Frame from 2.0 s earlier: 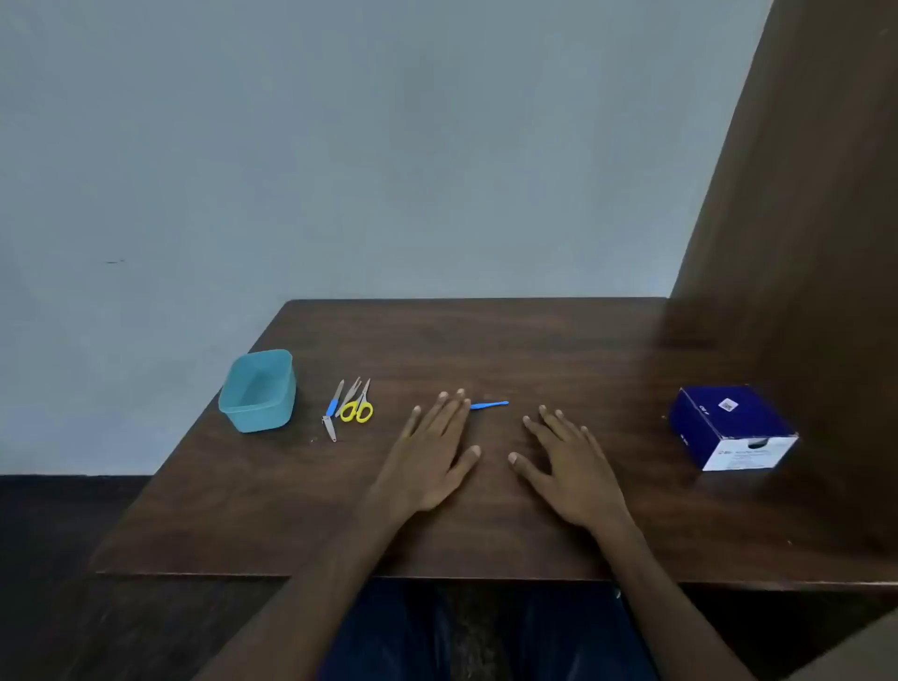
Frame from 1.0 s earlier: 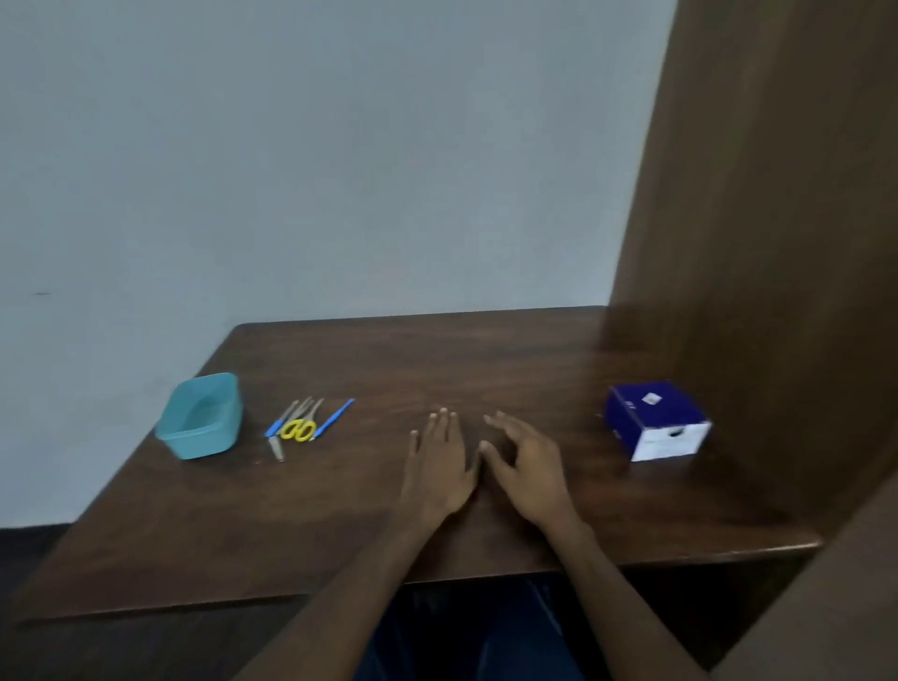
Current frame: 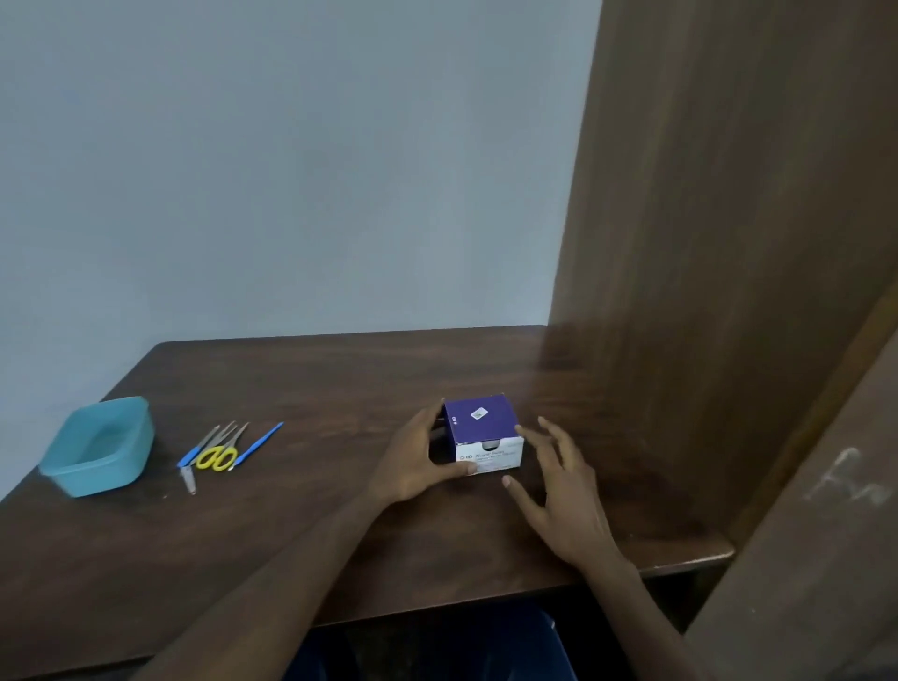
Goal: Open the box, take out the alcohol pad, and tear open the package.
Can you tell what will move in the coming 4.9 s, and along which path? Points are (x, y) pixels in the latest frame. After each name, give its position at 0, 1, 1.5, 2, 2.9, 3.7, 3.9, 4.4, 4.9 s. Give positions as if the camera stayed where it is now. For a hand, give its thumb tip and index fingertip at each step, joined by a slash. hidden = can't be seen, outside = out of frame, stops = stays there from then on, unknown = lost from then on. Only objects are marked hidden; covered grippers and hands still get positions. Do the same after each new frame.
purple and white cardboard box: (481, 433) (479, 446) stops
small printed alcohol pad packet: hidden hidden hidden hidden (531, 419) (529, 449) (527, 445) (515, 465) hidden
left hand: (478, 470)/(459, 407) (465, 481)/(441, 404) (468, 490)/(447, 404) (466, 488)/(444, 406) (462, 481)/(443, 407) (465, 485)/(445, 400) (464, 484)/(444, 401) (466, 481)/(445, 399) (466, 483)/(446, 409)
right hand: (508, 478)/(521, 429) (510, 413)/(531, 387) (481, 433)/(484, 434) (486, 460)/(486, 439) (501, 412)/(498, 401) (488, 451)/(487, 443) (485, 444)/(486, 440) (480, 470)/(476, 455) (438, 478)/(513, 461)

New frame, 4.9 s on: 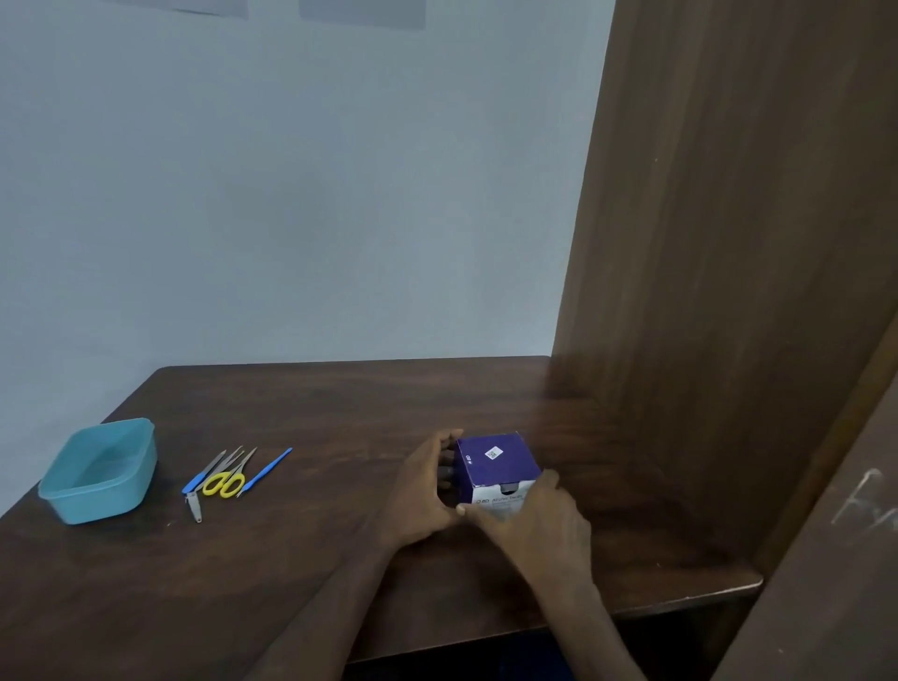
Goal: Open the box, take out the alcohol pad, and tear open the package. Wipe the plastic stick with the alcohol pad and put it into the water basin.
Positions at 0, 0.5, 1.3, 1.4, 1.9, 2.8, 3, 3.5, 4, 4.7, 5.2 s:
purple and white cardboard box: (495, 473) (581, 435) (588, 447) stops
small printed alcohol pad packet: hidden hidden (440, 442) (419, 428) (415, 428) (404, 419) (405, 419) (407, 424) (409, 425) (455, 414) (451, 422)
white alcohol pad: hidden hidden hidden hidden hidden hidden hidden hidden hidden (488, 387) (471, 396)
left hand: (486, 509)/(462, 432) (496, 513)/(464, 425) (416, 432)/(422, 423) (410, 433)/(416, 421) (391, 416)/(401, 402) (398, 416)/(400, 413) (400, 417)/(401, 412) (401, 419)/(405, 412) (402, 420)/(407, 411) (441, 414)/(446, 408) (435, 427)/(438, 415)
right hand: (459, 503)/(533, 486) (555, 454)/(617, 442) (439, 445)/(439, 428) (418, 436)/(426, 419) (416, 417)/(412, 417) (416, 420)/(419, 412) (414, 424)/(418, 416) (409, 426)/(421, 423) (405, 420)/(419, 424) (482, 387)/(486, 387) (467, 396)/(468, 400)

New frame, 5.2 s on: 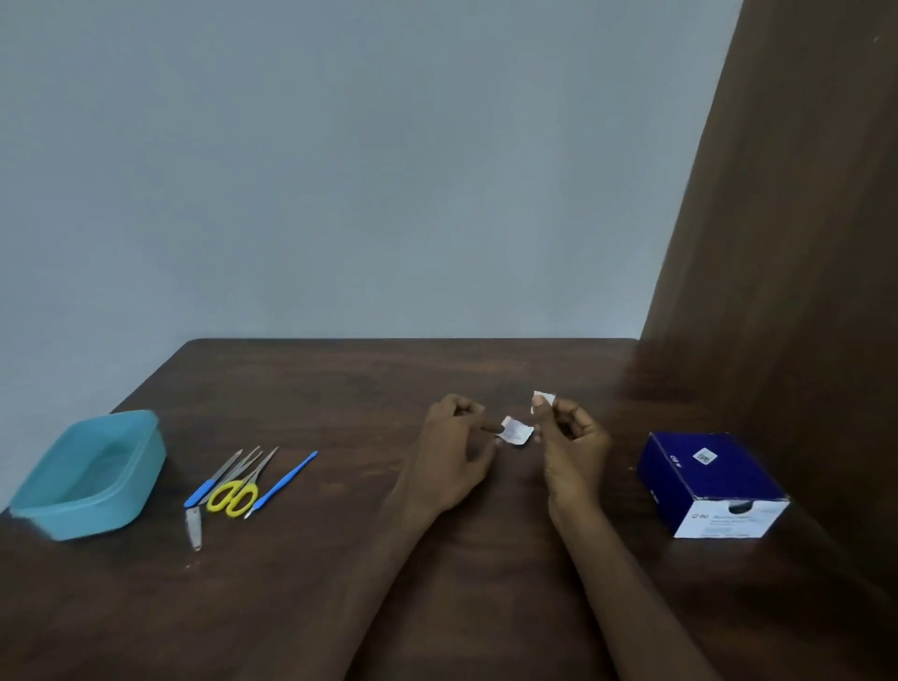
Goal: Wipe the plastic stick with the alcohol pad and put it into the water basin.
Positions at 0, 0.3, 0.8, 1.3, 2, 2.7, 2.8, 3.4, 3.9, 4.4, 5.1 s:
blue plastic stick: (282, 483) (282, 483) (296, 472) (414, 399) (430, 398) (442, 402) (440, 401) (439, 398) (441, 399) (434, 395) (434, 395)
white alcohol pad: (543, 400) (479, 425) (474, 437) (469, 440) (430, 397) (464, 378) (453, 387) (450, 389) (483, 376) (447, 385) (438, 393)
left hand: (494, 439)/(498, 423) (321, 457)/(325, 447) (288, 467)/(280, 467) (410, 411)/(413, 406) (413, 421)/(418, 414) (420, 426)/(423, 431) (419, 426)/(424, 426) (420, 426)/(428, 418) (417, 421)/(423, 416) (412, 418)/(416, 418) (412, 418)/(416, 419)
right hand: (537, 401)/(538, 404) (475, 432)/(474, 425) (472, 443)/(468, 436) (465, 441)/(468, 442) (428, 397)/(424, 407) (459, 380)/(451, 388) (451, 387)/(450, 385) (447, 389)/(440, 395) (480, 376)/(474, 378) (453, 396)/(447, 387) (445, 414)/(440, 393)

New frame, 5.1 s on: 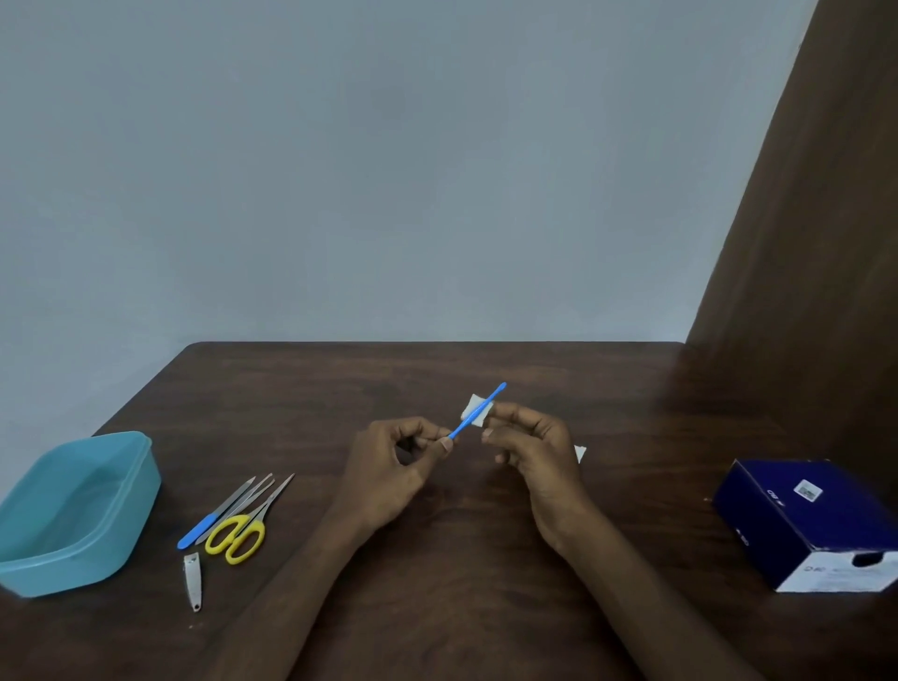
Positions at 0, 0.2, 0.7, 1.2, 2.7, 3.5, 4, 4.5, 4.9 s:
blue plastic stick: (474, 413) (474, 412) (486, 419) (480, 415) (479, 408) (479, 412) (487, 419) (479, 404) (415, 425)
white alcohol pad: (477, 410) (481, 408) (514, 391) (477, 416) (472, 419) (476, 408) (511, 390) (466, 423) (439, 456)
left hand: (447, 440)/(453, 441) (445, 439)/(452, 441) (456, 446)/(461, 450) (453, 443)/(459, 444) (453, 441)/(461, 443) (456, 442)/(461, 455) (459, 450)/(462, 452) (439, 413)/(437, 410) (420, 400)/(426, 410)
right hand: (486, 435)/(481, 410) (490, 434)/(482, 412) (503, 395)/(499, 398) (468, 423)/(466, 434) (480, 415)/(466, 423) (470, 420)/(472, 419) (500, 397)/(497, 401) (463, 424)/(458, 440) (433, 460)/(436, 469)

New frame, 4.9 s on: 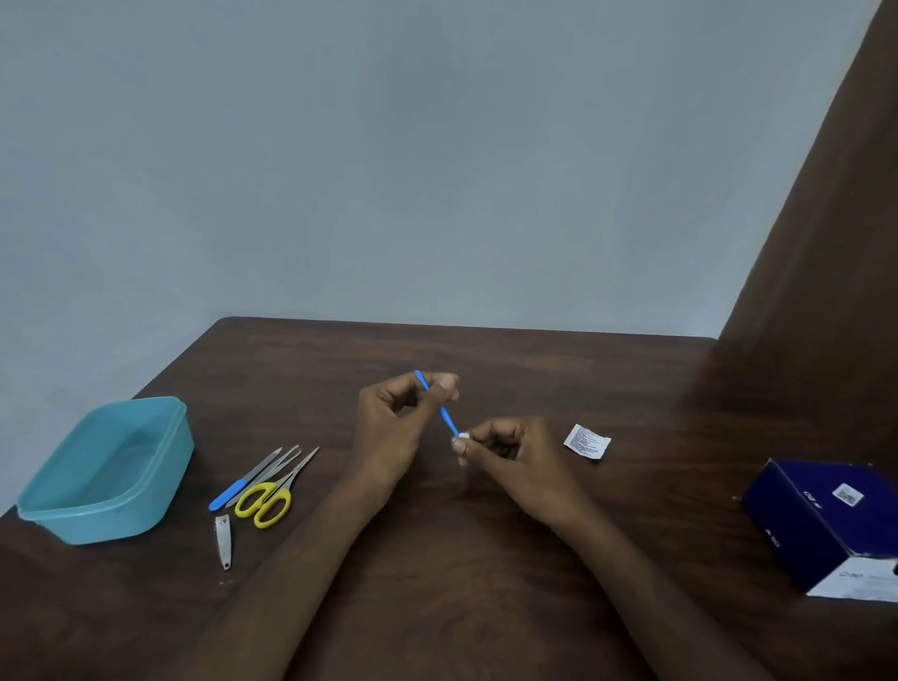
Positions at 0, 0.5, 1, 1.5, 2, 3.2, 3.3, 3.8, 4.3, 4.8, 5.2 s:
blue plastic stick: (439, 406) (437, 402) (444, 401) (437, 396) (435, 396) (438, 398) (446, 404) (454, 413) (457, 418) (460, 422) (517, 375)
white alcohol pad: (462, 438) (464, 440) (471, 435) (488, 414) (477, 417) (487, 436) (490, 425) (472, 441) (465, 456) (461, 449) (498, 402)
left hand: (445, 382)/(451, 392) (434, 373)/(439, 387) (438, 379)/(434, 401) (431, 375)/(426, 396) (430, 375)/(421, 400) (432, 377)/(425, 397) (443, 379)/(439, 399) (452, 390)/(446, 404) (463, 398)/(452, 413) (469, 400)/(461, 417) (483, 411)/(488, 423)
right hand: (456, 441)/(458, 451) (456, 442)/(462, 450) (463, 439)/(467, 438) (485, 421)/(496, 417) (488, 425)/(486, 425) (494, 434)/(489, 425) (496, 424)/(493, 414) (494, 429)/(473, 415) (469, 450)/(464, 454) (462, 449)/(462, 457) (496, 396)/(489, 399)

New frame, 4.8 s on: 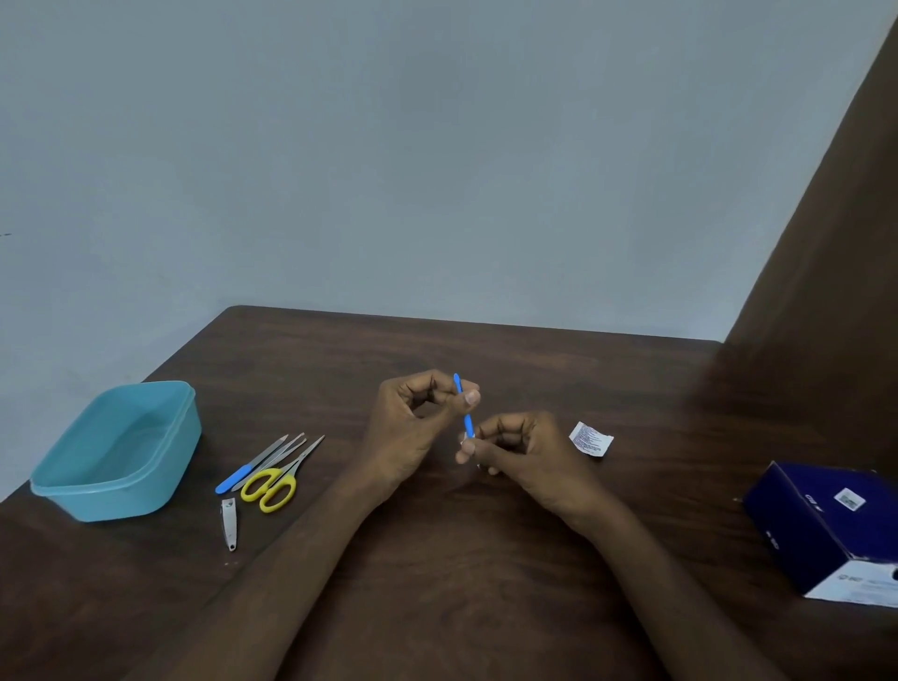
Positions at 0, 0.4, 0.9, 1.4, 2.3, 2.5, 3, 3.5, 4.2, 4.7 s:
blue plastic stick: (466, 414) (524, 370) (524, 395) (527, 398) (525, 399) (521, 394) (520, 384) (525, 399) (521, 392) (527, 399)
white alcohol pad: (466, 441) (504, 396) (531, 385) (551, 380) (552, 378) (522, 394) (496, 406) (534, 388) (516, 395) (554, 375)
left hand: (475, 393)/(467, 409) (489, 404)/(493, 416) (489, 424)/(486, 433) (488, 422)/(483, 432) (487, 422)/(483, 432) (486, 418)/(481, 432) (487, 414)/(483, 429) (490, 425)/(484, 439) stops
right hand: (467, 442)/(466, 450) (502, 390)/(495, 393) (528, 375)/(523, 384) (550, 372)/(548, 376) (550, 371)/(549, 377) (522, 381)/(519, 395) (498, 397)/(492, 413) (534, 378)/(532, 392) (518, 385)/(515, 399) (554, 368)/(552, 373)

